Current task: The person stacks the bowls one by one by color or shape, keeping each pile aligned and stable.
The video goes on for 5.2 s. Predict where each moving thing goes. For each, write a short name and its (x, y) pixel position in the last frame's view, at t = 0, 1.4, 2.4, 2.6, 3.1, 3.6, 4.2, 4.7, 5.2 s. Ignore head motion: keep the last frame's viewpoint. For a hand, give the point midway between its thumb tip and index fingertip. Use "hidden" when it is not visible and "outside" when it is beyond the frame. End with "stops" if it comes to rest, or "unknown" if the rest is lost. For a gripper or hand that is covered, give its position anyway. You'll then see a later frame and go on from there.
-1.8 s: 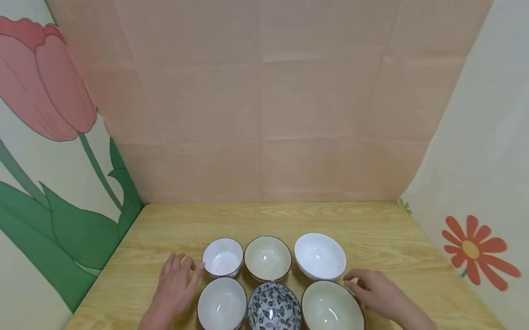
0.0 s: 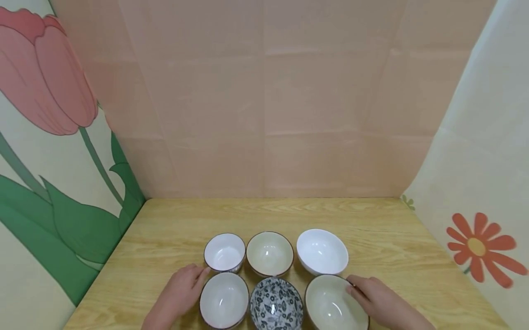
cream bowl with brown rim: (336, 303) (338, 290) (329, 274) (326, 269) (312, 260) (297, 251) (285, 249) (281, 249) (278, 247)
right hand: (358, 291) (361, 272) (358, 263) (353, 258) (339, 248) (325, 238) (315, 238) (311, 239) (307, 237)

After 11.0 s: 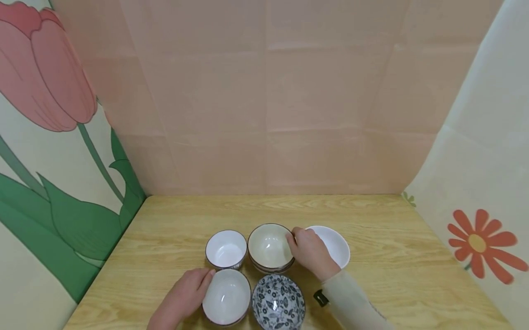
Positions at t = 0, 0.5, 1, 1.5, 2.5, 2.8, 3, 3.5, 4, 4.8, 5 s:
plain white bowl: (332, 246) (332, 246) (332, 246) (323, 248) (324, 248) (326, 246) (329, 244) (332, 240) (333, 229) (300, 222) (295, 224)
right hand: (302, 238) (316, 229) (354, 233) (357, 244) (358, 246) (360, 243) (364, 242) (367, 237) (368, 226) (336, 217) (331, 217)

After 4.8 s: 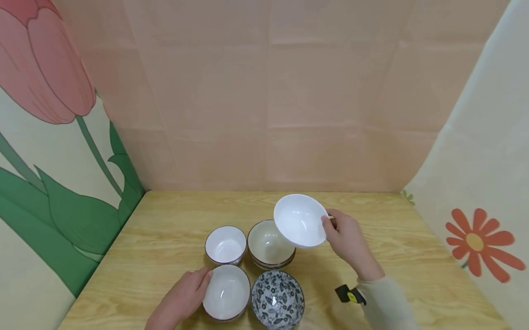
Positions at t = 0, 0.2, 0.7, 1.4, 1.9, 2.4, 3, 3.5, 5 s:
plain white bowl: (302, 220) (297, 221) (284, 226) (274, 231) (273, 232) (272, 234) stops
right hand: (336, 215) (331, 215) (316, 217) (305, 223) (305, 225) (303, 227) stops

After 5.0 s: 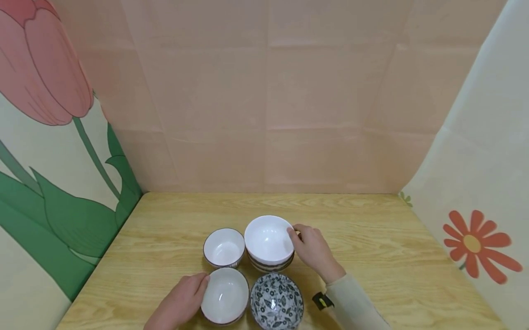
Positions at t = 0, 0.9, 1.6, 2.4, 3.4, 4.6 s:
right hand: (302, 230) (302, 233) (302, 233) (303, 233) (303, 234) (307, 282)

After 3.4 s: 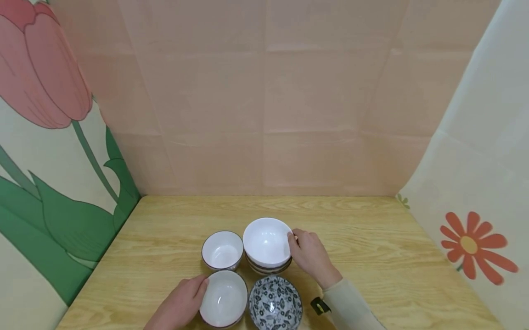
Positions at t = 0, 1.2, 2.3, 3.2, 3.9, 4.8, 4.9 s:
dark floral patterned bowl: (275, 304) (275, 304) (281, 299) (245, 294) (233, 296) (227, 293) (226, 293)
left hand: (225, 280) (223, 284) (223, 282) (223, 283) (218, 273) stops
right hand: (301, 236) (305, 284) (306, 291) (272, 278) (266, 287) (260, 284) (259, 283)

